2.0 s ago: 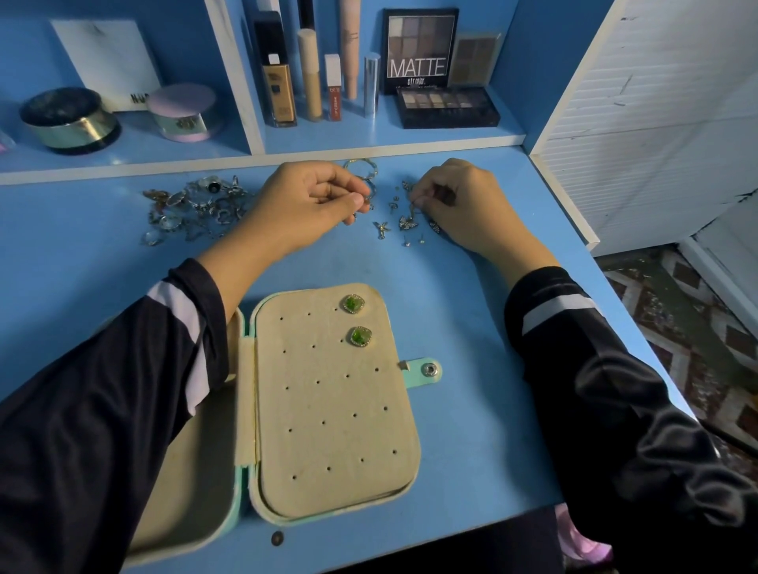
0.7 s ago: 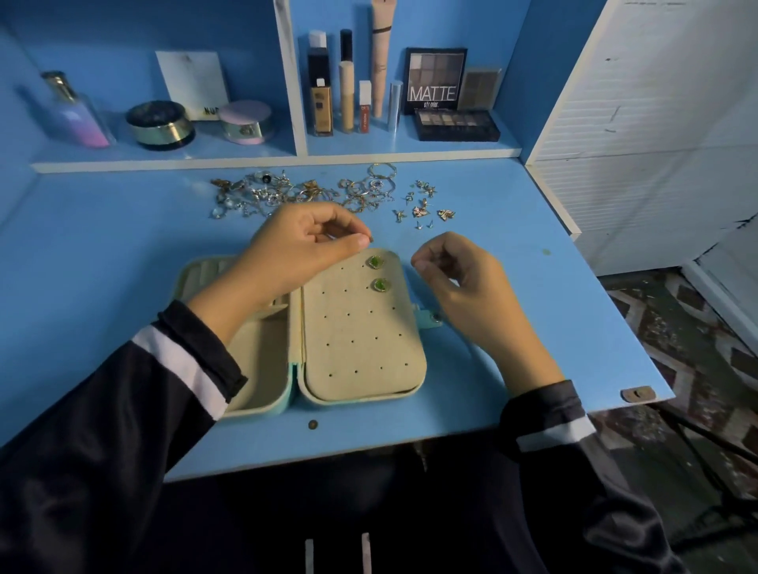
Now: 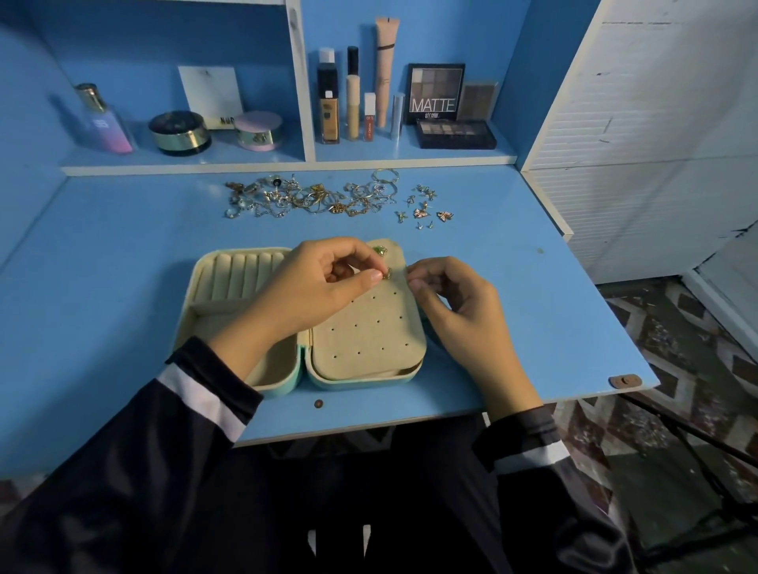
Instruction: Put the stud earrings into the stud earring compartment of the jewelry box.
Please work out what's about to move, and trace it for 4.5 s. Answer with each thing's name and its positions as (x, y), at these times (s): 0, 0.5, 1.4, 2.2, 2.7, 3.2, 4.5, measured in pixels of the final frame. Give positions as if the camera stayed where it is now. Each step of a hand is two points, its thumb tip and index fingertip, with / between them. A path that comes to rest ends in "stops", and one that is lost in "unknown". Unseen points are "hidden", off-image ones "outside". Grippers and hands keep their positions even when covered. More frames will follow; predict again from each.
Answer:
mint jewelry box with hinged beige earring panel: (343, 325) (344, 322) (342, 324) (342, 322) (330, 313) (321, 308) (311, 305)
left hand: (379, 274)/(386, 270) (383, 282)/(390, 281) (382, 278)/(388, 275) (378, 268)/(387, 249) (352, 248)/(375, 217) (327, 241)/(338, 209) (310, 237)/(313, 205)
right hand: (416, 284)/(410, 279) (414, 272)/(409, 268) (415, 268)/(408, 266) (411, 267)/(406, 262) (396, 256)/(391, 253) (373, 251)/(369, 251) (331, 256)/(328, 245)

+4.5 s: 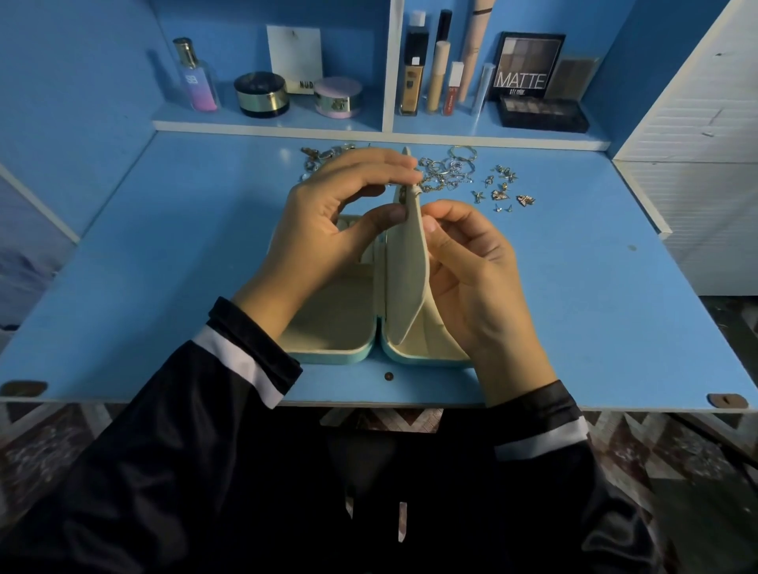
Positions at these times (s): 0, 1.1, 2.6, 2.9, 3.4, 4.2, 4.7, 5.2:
mint jewelry box with hinged beige earring panel: (397, 275) (398, 276) (397, 274) (397, 276) (407, 286) (412, 313) (412, 297) (412, 297)
left hand: (405, 204)/(413, 170) (407, 202)/(412, 171) (403, 207)/(410, 168) (401, 209)/(410, 170) (432, 221)/(428, 170) (454, 272)/(455, 219) (460, 234)/(463, 220) (468, 190)/(474, 184)
right hand: (423, 226)/(421, 214) (418, 222)/(416, 213) (418, 222)/(415, 206) (441, 222)/(434, 193) (472, 253)/(457, 213) (490, 318)/(490, 282) (502, 276)/(498, 261) (532, 205)/(527, 198)

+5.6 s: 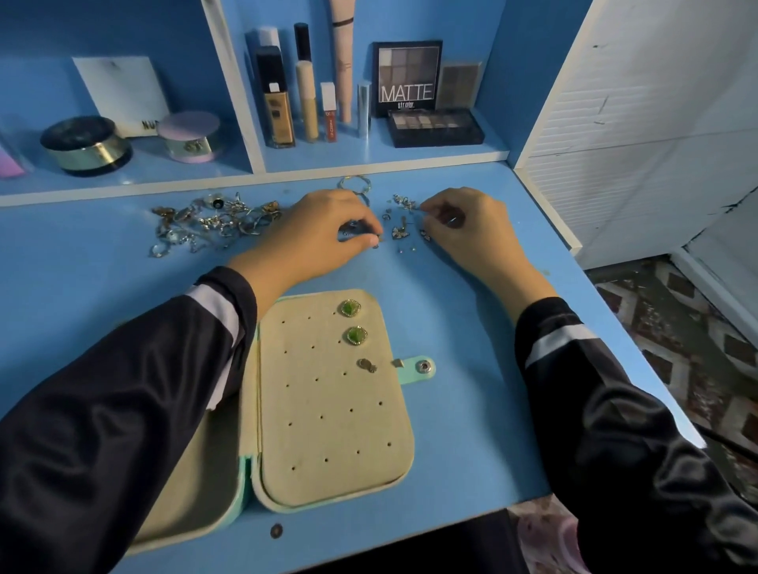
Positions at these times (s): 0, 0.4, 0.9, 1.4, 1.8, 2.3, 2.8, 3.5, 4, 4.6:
silver leaf-shaped stud earring: (378, 241) (378, 226) (371, 213) (363, 206) (363, 208) (363, 207) (359, 205) (353, 201) (338, 223) (313, 430)
left hand: (375, 237)/(381, 233) (370, 222)/(374, 224) (372, 221)/(373, 212) (363, 214)/(361, 212) (364, 211)/(363, 209) (362, 211)/(362, 207) (357, 208)/(368, 199) (351, 206)/(357, 200) (334, 216)/(346, 208) (331, 350)/(338, 349)
right hand: (428, 217)/(424, 210) (414, 190)/(413, 187) (409, 199)/(400, 196) (411, 200)/(404, 200) (406, 198)/(406, 201) (409, 196)/(402, 195) (410, 202)/(395, 200) (412, 190)/(402, 192) (396, 209)/(394, 208) (411, 332)/(404, 340)

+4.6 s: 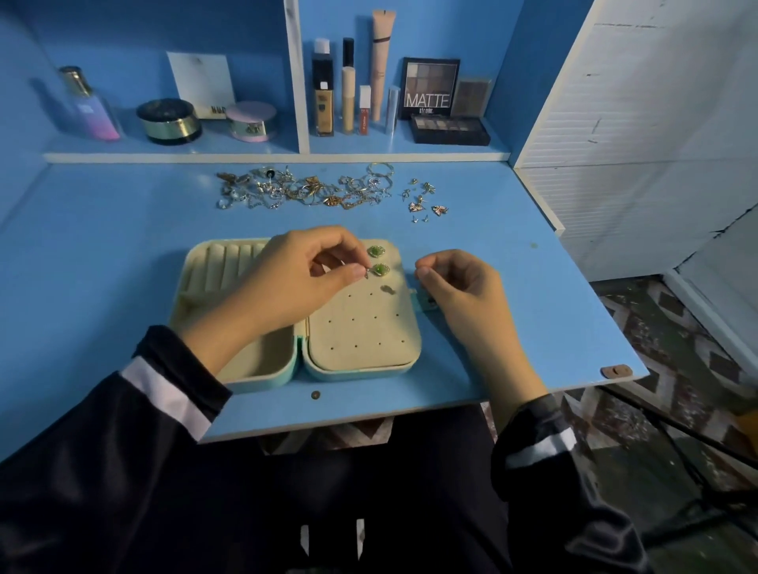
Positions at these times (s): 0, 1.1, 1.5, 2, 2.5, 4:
mint jewelry box with hinged beige earring panel: (334, 320) (350, 332) (348, 327) (341, 311) (340, 311) (346, 300)
silver leaf-shaped stud earring: (367, 272) (385, 303) (379, 297) (372, 283) (382, 289) (382, 278)
left hand: (364, 270)/(370, 265) (375, 302)/(382, 300) (373, 293)/(379, 291) (365, 277)/(373, 275) (374, 280)/(386, 280) (395, 298)/(378, 267)
right hand: (423, 269)/(418, 271) (424, 276)/(421, 275) (419, 269)/(414, 270) (412, 254)/(407, 253) (412, 254)/(409, 253) (412, 252)/(410, 247)

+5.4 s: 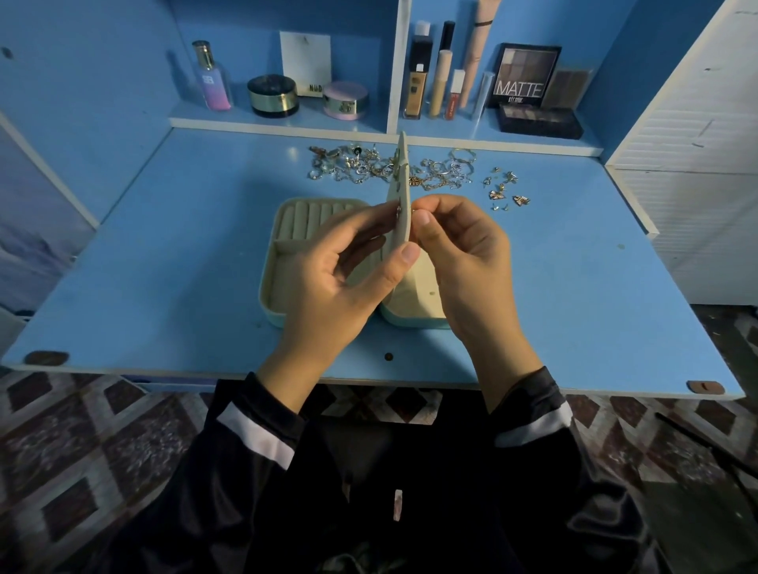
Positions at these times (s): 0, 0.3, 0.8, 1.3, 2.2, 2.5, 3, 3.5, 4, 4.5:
mint jewelry box with hinged beige earring panel: (397, 237) (397, 238) (399, 237) (397, 239) (395, 239) (395, 240) (394, 239) (393, 234) (399, 237) (414, 258)
left hand: (408, 238)/(393, 201) (408, 240)/(394, 203) (409, 246)/(395, 205) (408, 246)/(393, 203) (404, 245)/(390, 199) (404, 246)/(390, 201) (400, 245)/(386, 209) (397, 242)/(386, 204) (427, 249)/(403, 190) (444, 225)/(428, 167)
right hand: (415, 217)/(411, 214) (417, 215)/(414, 212) (416, 216)/(414, 210) (414, 217)/(411, 211) (409, 218)/(408, 209) (408, 219)/(406, 212) (406, 219)/(403, 214) (409, 216)/(407, 188) (410, 194)/(403, 160) (462, 209)/(451, 180)

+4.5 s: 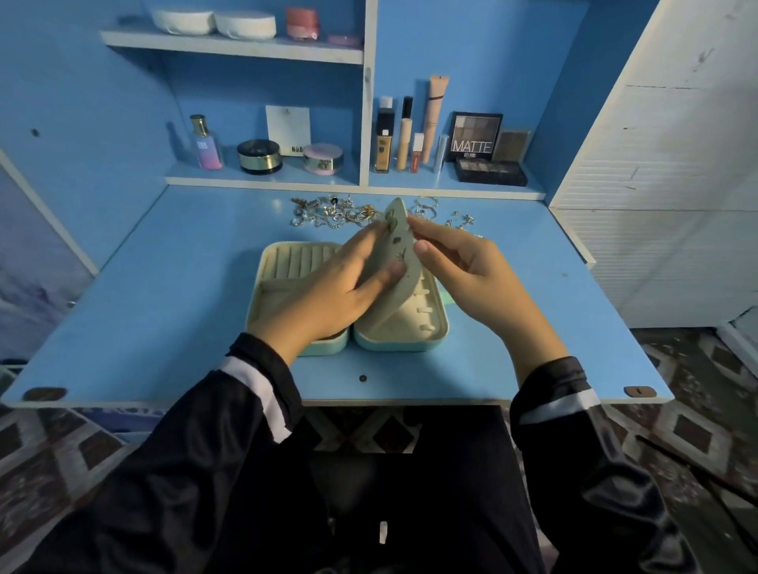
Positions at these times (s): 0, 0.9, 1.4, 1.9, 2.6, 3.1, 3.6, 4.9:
mint jewelry box with hinged beige earring panel: (381, 290) (389, 305) (380, 306) stops
gold butterfly stud earring: (456, 234) (456, 234) (456, 234) (456, 234) (456, 234) (456, 234) (457, 234) (442, 192)
left hand: (402, 260)/(390, 214) (418, 302)/(412, 253) (422, 244)/(421, 246) (459, 214)/(463, 218) (455, 216)/(461, 217) (460, 224)/(460, 226) (461, 228)/(461, 229) (442, 189)/(439, 190)
right hand: (416, 247)/(408, 224) (435, 303)/(435, 279) (477, 253)/(475, 249) (485, 228)/(483, 227) (484, 230)/(479, 229) (486, 230)/(480, 229) (487, 229)/(480, 228) (468, 201)/(460, 202)

